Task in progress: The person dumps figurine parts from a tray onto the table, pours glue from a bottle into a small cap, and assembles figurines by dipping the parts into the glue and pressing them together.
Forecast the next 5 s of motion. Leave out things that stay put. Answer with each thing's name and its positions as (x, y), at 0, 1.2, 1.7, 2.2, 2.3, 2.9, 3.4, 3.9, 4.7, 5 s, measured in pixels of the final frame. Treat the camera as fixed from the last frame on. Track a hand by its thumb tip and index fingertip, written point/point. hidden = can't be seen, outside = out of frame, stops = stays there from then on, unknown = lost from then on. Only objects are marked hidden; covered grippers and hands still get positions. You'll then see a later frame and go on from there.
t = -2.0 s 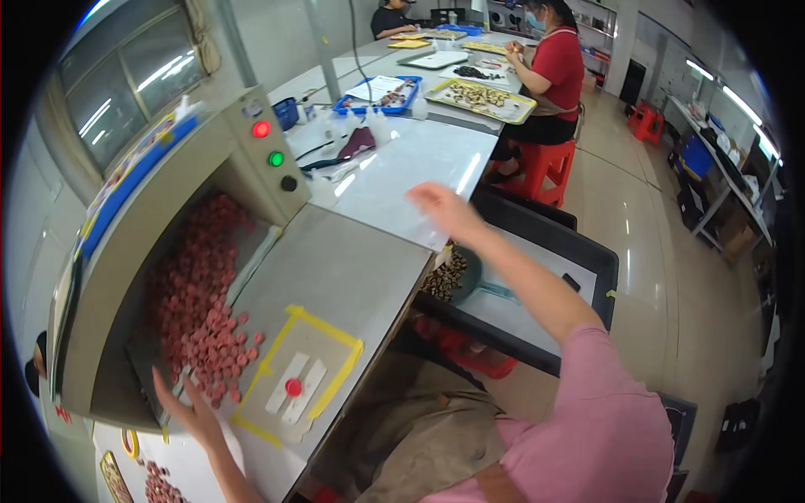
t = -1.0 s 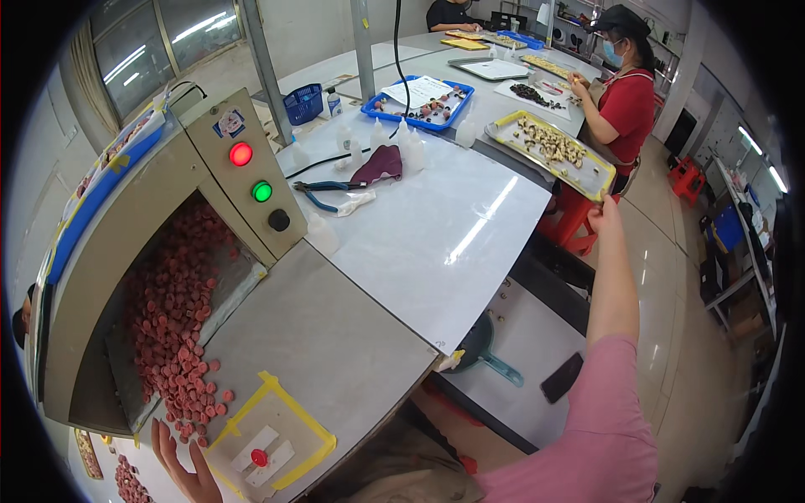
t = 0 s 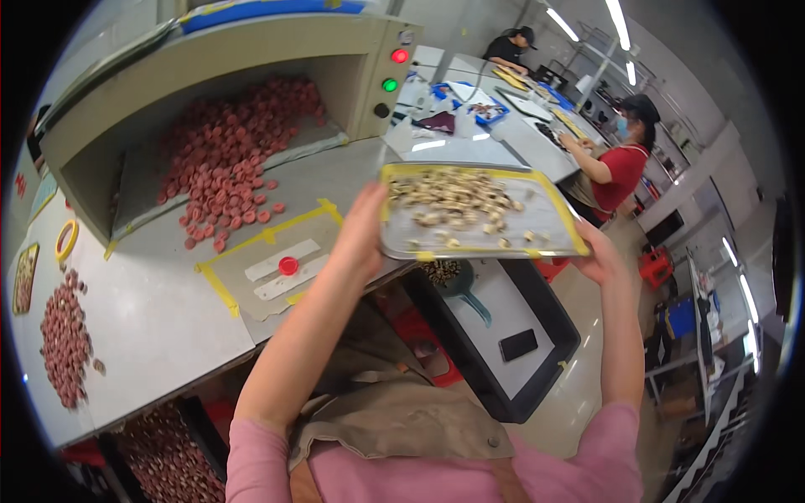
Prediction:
metal tray with yellow tape: (478, 211) (424, 111) (513, 153) (599, 210) (594, 196) (564, 161) (546, 159) stops
batch of cream and brown figurine parts: (453, 201) (355, 160) stops
left hand: (376, 188)/(391, 188) (346, 171)/(363, 175) (413, 185)/(401, 192) (483, 244)/(488, 226) (468, 250)/(475, 236) (445, 241)/(453, 228) (443, 261)/(452, 246) (644, 454)/(676, 402) (254, 226)/(256, 207) (269, 221)/(273, 210)
right hand: (576, 219)/(560, 212) outside (622, 63)/(592, 75) (664, 238)/(657, 229) (648, 228)/(644, 221) (578, 189)/(586, 192) (553, 201)/(551, 200) (510, 224)/(501, 216) (286, 188)/(278, 170) (294, 171)/(293, 164)

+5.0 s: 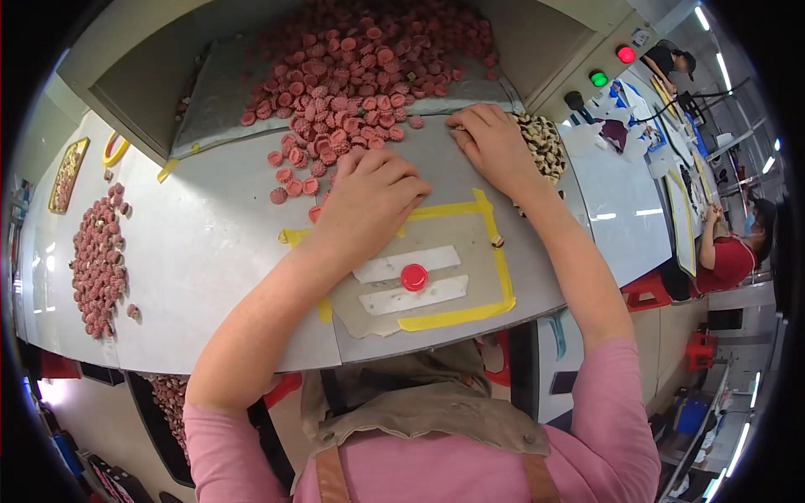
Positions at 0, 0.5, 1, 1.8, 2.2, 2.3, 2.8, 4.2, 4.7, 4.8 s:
cream and brown figurine part: (498, 241) (498, 241) (498, 241) (485, 221) (478, 236) (474, 237) (477, 234) (416, 279) (420, 263) (413, 272)
pink ridged figurine shell: hidden hidden hidden hidden (345, 271) (348, 268) (349, 280) (367, 287) (369, 269) (365, 277)
left hand: (408, 202)/(419, 190) (402, 187)/(429, 166) (416, 168)/(440, 154) (335, 181)/(342, 151) (325, 277)/(332, 240) (329, 277)/(337, 240) (325, 290)/(342, 253) (358, 301)/(361, 263) (357, 285)/(361, 248) (352, 286)/(356, 250)
right hand: (456, 133)/(456, 124) (436, 65)/(434, 58) (441, 65)/(434, 54) (502, 253)/(495, 230) (491, 253)/(484, 238) (488, 255)/(480, 239) (480, 252)/(472, 233) (420, 291)/(416, 277) (429, 275)/(431, 259) (429, 280)/(417, 263)

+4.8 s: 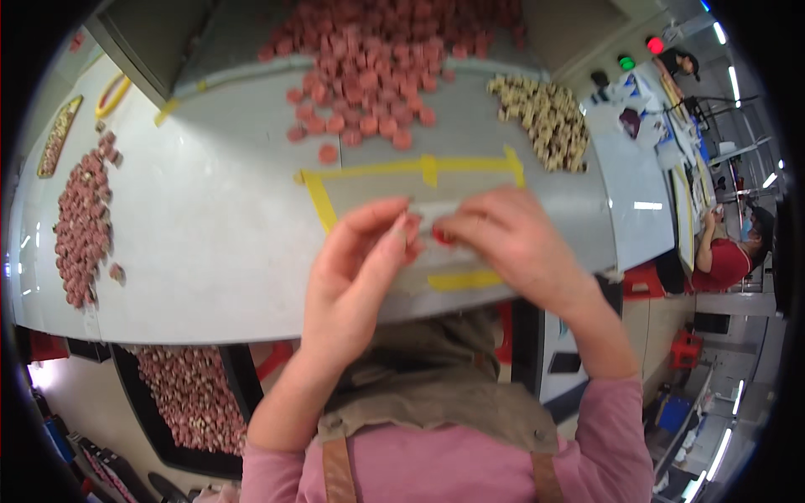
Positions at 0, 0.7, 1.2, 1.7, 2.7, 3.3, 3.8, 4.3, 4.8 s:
translucent glue bottle: (607, 127) (607, 127) (607, 127) (607, 127) (607, 127) (607, 127) (607, 127) (604, 119) (544, 224)
cream and brown figurine part: (447, 235) (447, 252) (452, 250) (469, 251) (298, 262) hidden hidden hidden hidden
pink ridged figurine shell: (410, 226) (414, 244) (434, 247) (454, 249) (293, 257) hidden hidden hidden hidden
left hand: (398, 235)/(399, 198) (402, 255)/(404, 222) (430, 265)/(432, 230) (442, 264)/(447, 230) (307, 265)/(299, 224) (318, 214)/(326, 139) unknown
right hand: (470, 240)/(462, 219) (462, 256)/(454, 240) (460, 261)/(456, 233) (460, 272)/(471, 239) (464, 312)/(481, 275) (473, 302)/(482, 284) (633, 169)/(642, 157) (590, 119)/(596, 121) (529, 246)/(541, 209)

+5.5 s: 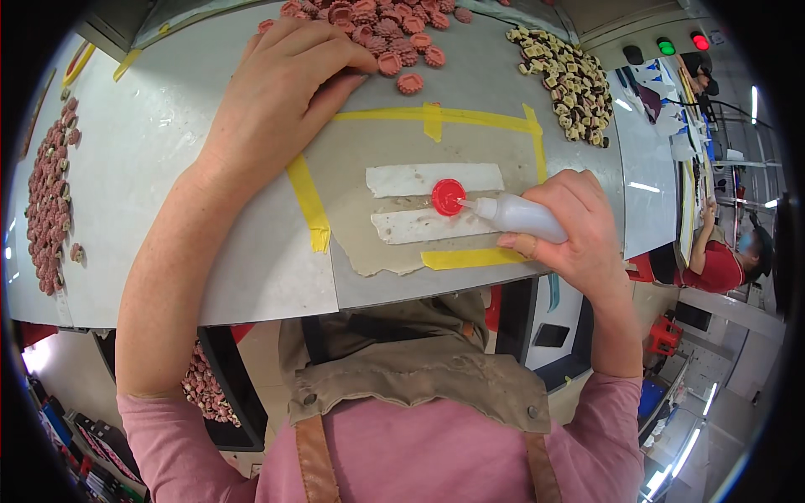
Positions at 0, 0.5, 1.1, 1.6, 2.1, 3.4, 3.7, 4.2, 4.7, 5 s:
translucent glue bottle: (521, 216) (643, 130) (636, 117) stops
cream and brown figurine part: hidden hidden hidden (546, 177) (537, 196) (459, 206) (463, 208) (516, 213) (486, 235) (482, 242)
pink ridged figurine shell: hidden hidden hidden (340, 30) (362, 186) (408, 207) (441, 198) (512, 206) (486, 229) (473, 241)
left hand: (350, 76)/(366, 60) (363, 70)/(369, 53) (353, 41)/(374, 25) (358, 42)/(364, 15) (318, 171)/(379, 155) (392, 226)/(406, 171) (430, 210)/(447, 168) (477, 200)/(464, 130) (468, 233)/(452, 145) (485, 264)/(472, 181)
right hand: (508, 245)/(533, 205) (631, 130)/(636, 122) (627, 136)/(632, 126) (569, 192)/(571, 160) (550, 207)/(553, 192) (477, 218)/(476, 196) (488, 226)/(492, 189) (534, 256)/(567, 209) (498, 252)/(525, 219) (478, 249)/(496, 222)

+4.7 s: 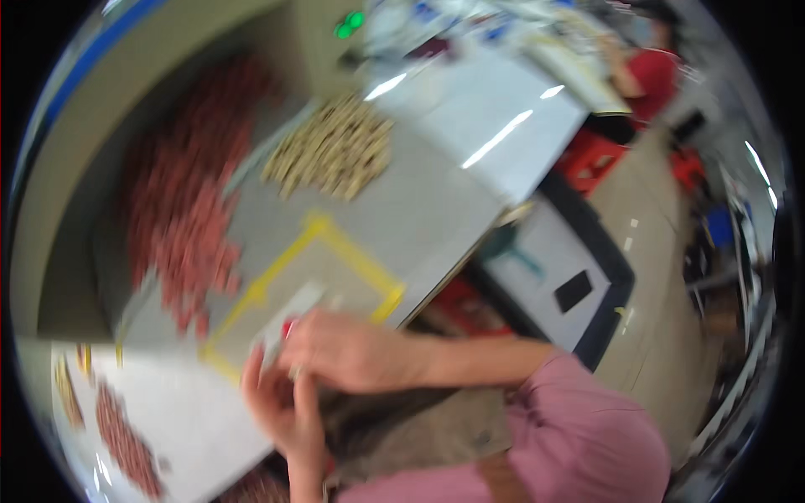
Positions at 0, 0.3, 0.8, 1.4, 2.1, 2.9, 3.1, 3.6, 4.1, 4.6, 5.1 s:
cream and brown figurine part: (297, 371) (303, 372) (157, 420) hidden hidden hidden hidden hidden hidden hidden hidden
pink ridged figurine shell: (292, 369) (298, 375) (157, 422) hidden hidden hidden hidden hidden hidden hidden hidden
cream and brown figurine part: hidden hidden hidden (337, 308) (304, 307) (292, 357) (287, 352) (276, 384) (301, 389) hidden hidden
pink ridged figurine shell: hidden (196, 357) (196, 357) (199, 371) (236, 403) (243, 406) (247, 402) (258, 399) (281, 403) hidden hidden
cream and brown figurine part: hidden hidden hidden (321, 232) (321, 232) (321, 232) (321, 232) (321, 232) (321, 232) (321, 232) (338, 250)
left hand: (301, 368)/(253, 340) (320, 379)/(271, 351) (163, 417)/(149, 411) (210, 362)/(198, 350) (234, 397)/(240, 364) (251, 403)/(246, 377) (257, 401)/(254, 377) (277, 399)/(263, 385) (299, 399)/(258, 361) (252, 404)/(237, 386) (201, 360)/(189, 342)
right hand: (311, 374)/(291, 360) (315, 370)/(289, 366) (361, 228)/(350, 201) (353, 310)/(337, 302) (315, 307)/(300, 299) (305, 356)/(290, 350) (298, 353)/(288, 344) (285, 387)/(272, 372) (306, 400)/(287, 380) (315, 346)/(294, 330) (327, 277)/(313, 264)

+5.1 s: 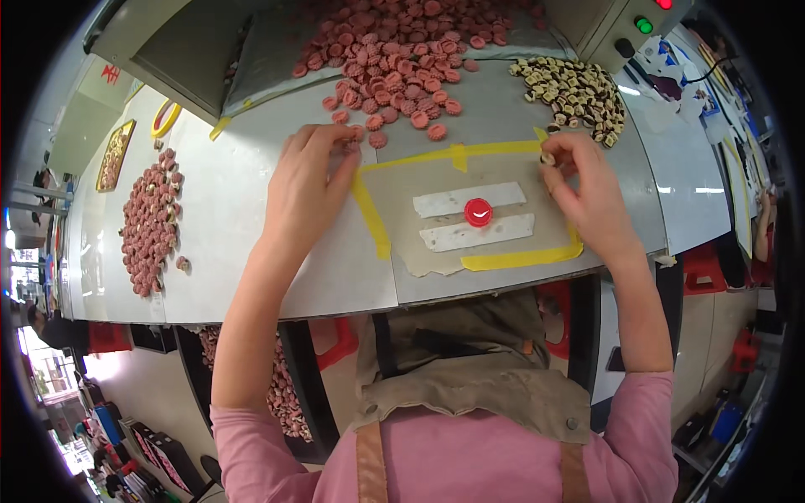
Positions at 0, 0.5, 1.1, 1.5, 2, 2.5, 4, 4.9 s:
cream and brown figurine part: (548, 158) (531, 191) (477, 205) (483, 208) (480, 245) (478, 254) hidden hidden
pink ridged figurine shell: (351, 147) (399, 199) (430, 213) (451, 217) (471, 244) (469, 253) hidden hidden
cream and brown figurine part: hidden hidden hidden hidden hidden hidden (519, 192) (501, 201)
pink ridged figurine shell: hidden hidden hidden hidden hidden hidden (425, 205) (411, 221)
left hand: (349, 159)/(348, 135) (382, 187)/(403, 172) (403, 209)/(424, 189) (430, 218)/(440, 193) (459, 244)/(457, 205) (487, 251)/(461, 183) (419, 216)/(423, 183) (386, 220)/(408, 194)
right hand: (552, 166)/(548, 148) (542, 197)/(534, 188) (486, 210)/(482, 195) (482, 216)/(482, 205) (479, 249)/(484, 218) (480, 251)/(482, 225) (529, 200)/(514, 187) (510, 209)/(508, 194)

